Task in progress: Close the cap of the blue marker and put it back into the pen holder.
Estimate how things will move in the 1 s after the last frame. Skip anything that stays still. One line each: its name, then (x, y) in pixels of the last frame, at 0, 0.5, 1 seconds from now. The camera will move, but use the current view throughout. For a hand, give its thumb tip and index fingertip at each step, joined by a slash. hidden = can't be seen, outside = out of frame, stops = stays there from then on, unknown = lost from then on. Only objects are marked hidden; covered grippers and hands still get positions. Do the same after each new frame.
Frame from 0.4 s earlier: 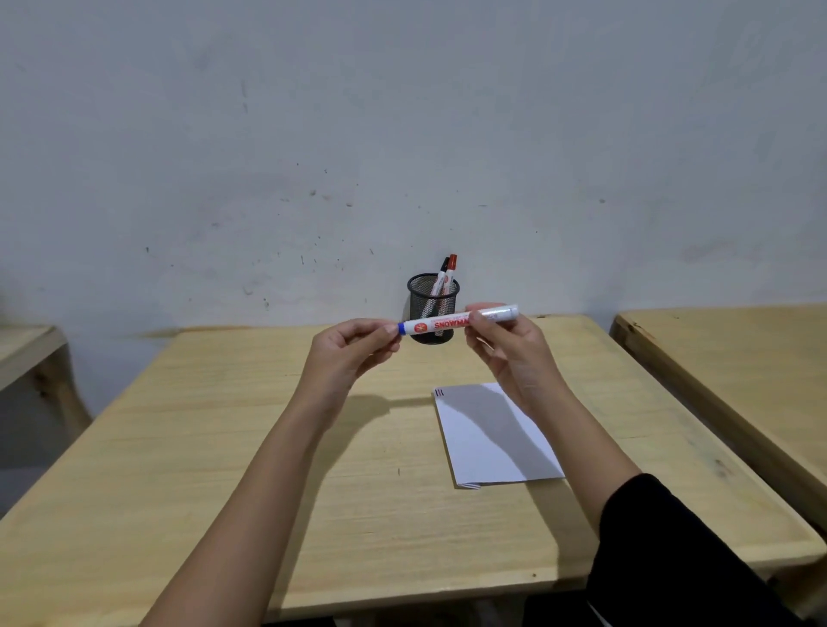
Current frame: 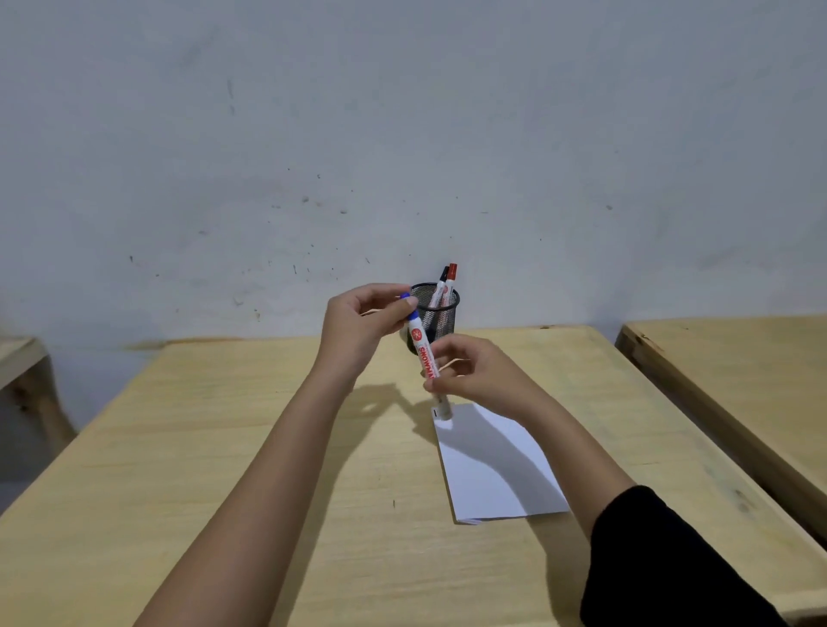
white marker with blue cap: (425, 352) (478, 251) (457, 279)
left hand: (415, 301)/(413, 291) (436, 329)/(406, 303) (443, 328)/(424, 307)
right hand: (425, 387)/(423, 364) (461, 257)/(464, 257) (444, 283)/(444, 281)

